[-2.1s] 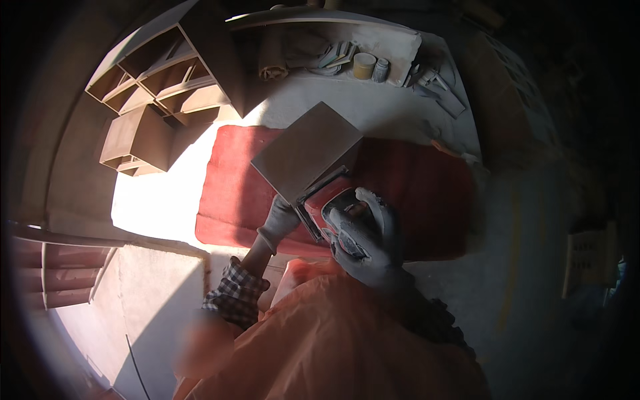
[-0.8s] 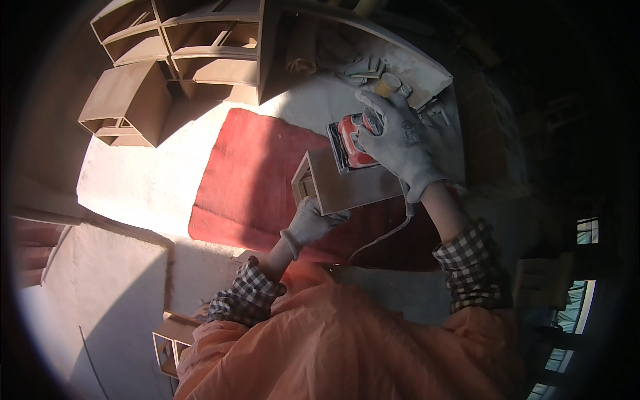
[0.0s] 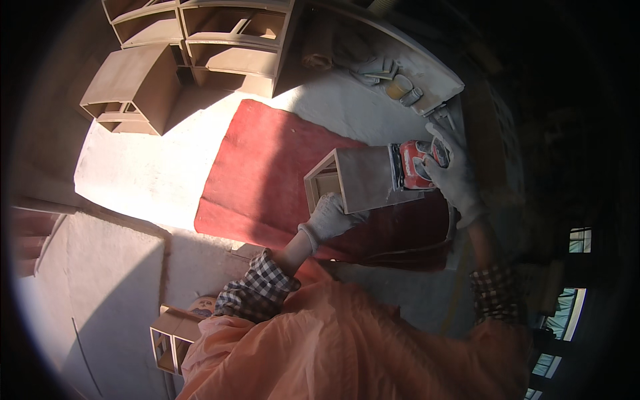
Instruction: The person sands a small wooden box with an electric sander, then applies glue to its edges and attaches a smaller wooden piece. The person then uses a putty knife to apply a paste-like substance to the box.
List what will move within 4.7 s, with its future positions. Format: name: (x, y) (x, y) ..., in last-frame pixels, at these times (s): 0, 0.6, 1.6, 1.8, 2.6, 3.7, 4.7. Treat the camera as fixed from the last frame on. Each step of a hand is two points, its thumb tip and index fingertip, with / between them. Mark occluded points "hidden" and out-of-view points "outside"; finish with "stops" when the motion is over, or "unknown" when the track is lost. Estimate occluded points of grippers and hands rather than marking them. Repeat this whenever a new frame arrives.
small wooden box: (362, 180) (379, 200) (401, 166) (401, 166) (401, 166) (343, 161) (365, 167)
red electric sander: (418, 165) (342, 168) (391, 174) (409, 158) (405, 181) (360, 187) (411, 193)
left hand: (366, 213)/(367, 209) (344, 204)/(348, 178) (392, 191)/(393, 147) (410, 184)/(411, 137) (403, 199)/(415, 153) (320, 189)/(324, 173) (336, 202)/(338, 187)
right hand: (423, 161)/(428, 130) (346, 173)/(325, 140) (389, 178)/(378, 146) (409, 163)/(405, 126) (404, 183)/(412, 144) (369, 197)/(345, 171) (419, 207)/(406, 189)

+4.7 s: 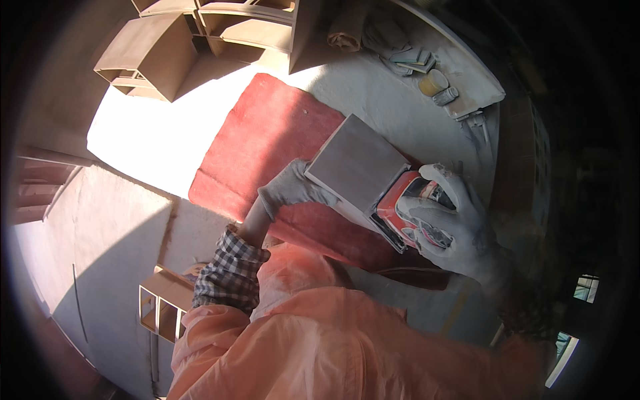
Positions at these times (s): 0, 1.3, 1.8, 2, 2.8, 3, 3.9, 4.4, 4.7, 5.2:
small wooden box: (357, 168) (377, 221) (382, 203) (374, 182) (372, 210) (380, 180) (352, 200) (383, 205) (386, 185) (378, 184)
red electric sander: (412, 210) (381, 180) (407, 126) (366, 240) (379, 157) (355, 249) (363, 193) (406, 129) (344, 254) (387, 213)
left hand: (331, 199)/(337, 183) (355, 220)/(348, 178) (359, 223)/(361, 179) (368, 233)/(364, 186) (359, 225)/(358, 186) (362, 216)/(375, 198) (338, 214)/(348, 185) (346, 212)/(353, 173) (351, 222)/(351, 178) (346, 212)/(347, 171)
right hand: (420, 229)/(404, 205) (389, 181)/(388, 136) (411, 120)/(418, 85) (373, 253)/(371, 209) (394, 162)/(398, 119) (353, 272)/(345, 231) (375, 197)/(359, 161) (413, 120)/(420, 81) (349, 268)/(335, 228) (394, 215)/(398, 173)

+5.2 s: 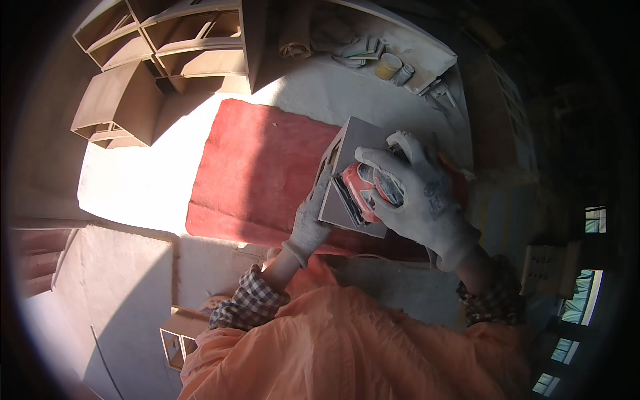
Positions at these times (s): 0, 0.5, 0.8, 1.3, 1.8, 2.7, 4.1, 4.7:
small wooden box: (352, 168) (359, 174) (358, 173) (347, 184) (314, 171) (324, 177) (321, 174) (314, 174)
red electric sander: (367, 192) (430, 256) (429, 243) (438, 223) (427, 248) (395, 136) (252, 213) (317, 206)
left hand: (335, 206)/(326, 168) (347, 207)/(356, 193) (375, 234)/(379, 218) (337, 244)/(344, 229) (270, 213)/(277, 208) (337, 201)/(338, 202) (330, 209)/(328, 209) (335, 202)/(336, 198)
right hand: (374, 193)/(366, 153) (433, 268)/(449, 233) (432, 257)/(455, 227) (442, 225)/(454, 204) (434, 252)/(447, 232) (391, 126)/(392, 98) (267, 244)/(238, 234) (335, 225)/(304, 215)

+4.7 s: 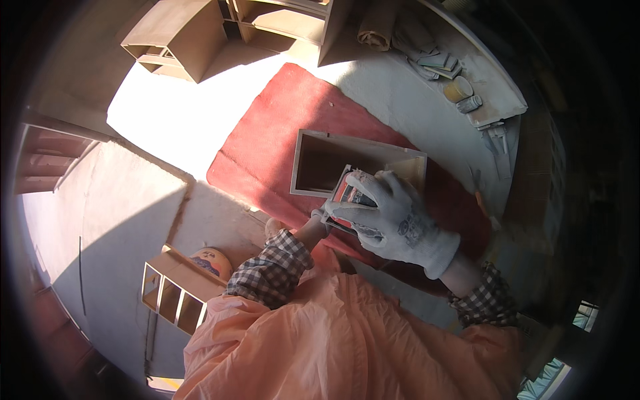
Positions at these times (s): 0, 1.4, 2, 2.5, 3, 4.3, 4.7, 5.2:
small wooden box: (357, 167) (353, 175) (373, 166) (350, 168) (334, 151) (351, 141) (363, 150) (349, 167)
red electric sander: (355, 202) (377, 135) (460, 211) (455, 174) (439, 196) (416, 227) (465, 214) (452, 227)
left hand: (367, 203)/(369, 199) (383, 209)/(384, 204) (346, 175)/(356, 156) (333, 146)/(328, 138) (316, 149)/(314, 138) (343, 164)/(324, 128) (356, 162)/(333, 119) (331, 151)/(340, 144)
right hand: (364, 227)/(339, 206) (389, 133)/(399, 105) (464, 218)/(477, 187) (457, 167)/(455, 147) (417, 210)/(442, 182) (394, 246)/(408, 236) (450, 216)/(477, 204) (447, 225)/(461, 213)

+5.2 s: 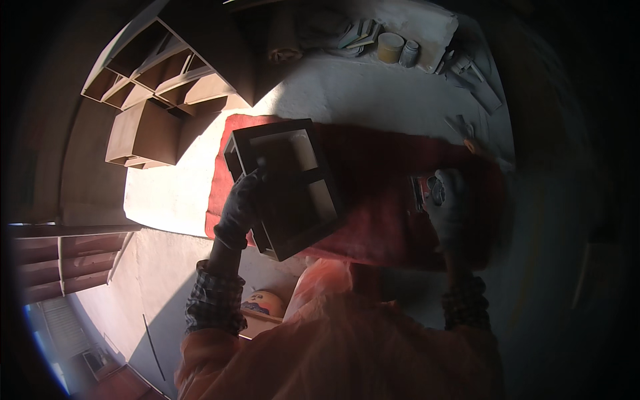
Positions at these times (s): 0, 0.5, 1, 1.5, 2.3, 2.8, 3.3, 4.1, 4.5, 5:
small wooden box: (285, 187) (285, 219) (296, 184) (296, 191) (308, 228) (319, 210) (315, 216) (297, 172) (295, 170) (278, 178)
red electric sander: (428, 193) (443, 225) stops
left hand: (259, 182)/(268, 171) (248, 231)/(260, 227) (274, 231)/(275, 225) (276, 234)/(277, 223) (244, 245)/(269, 235) (290, 283)/(288, 282) (305, 293)/(304, 286) (246, 221)/(270, 207) (268, 221)/(272, 203) (231, 190)/(237, 176)
right hand: (432, 192)/(439, 172) (389, 205)/(395, 180) (353, 213)/(355, 194) (354, 223)/(356, 201) (383, 259)/(382, 248) (387, 268)/(384, 259) (384, 256)/(381, 235) (370, 165)/(365, 157) (369, 160)/(366, 152) (339, 200)/(336, 187)

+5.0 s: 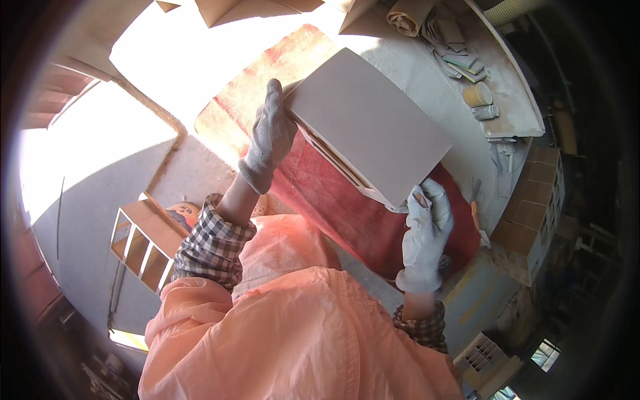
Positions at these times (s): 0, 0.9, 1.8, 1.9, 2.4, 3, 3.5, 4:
small wooden box: (367, 130) (392, 143) (320, 149) (311, 154) (312, 149) (315, 147) (310, 158) (315, 141)
left hand: (294, 99)/(306, 88) (425, 70)/(428, 75) (232, 139)/(245, 139) (221, 150)/(239, 146) (214, 151)/(242, 148) (215, 149)/(235, 147) (216, 141)/(248, 144) (269, 68)/(273, 66)
right hand: (415, 196)/(417, 182) (475, 196)/(454, 183) (306, 234)/(303, 222) (298, 235)/(295, 226) (283, 213)/(266, 206) (265, 161)/(247, 159) (410, 116)/(412, 96) (404, 131)/(407, 110)

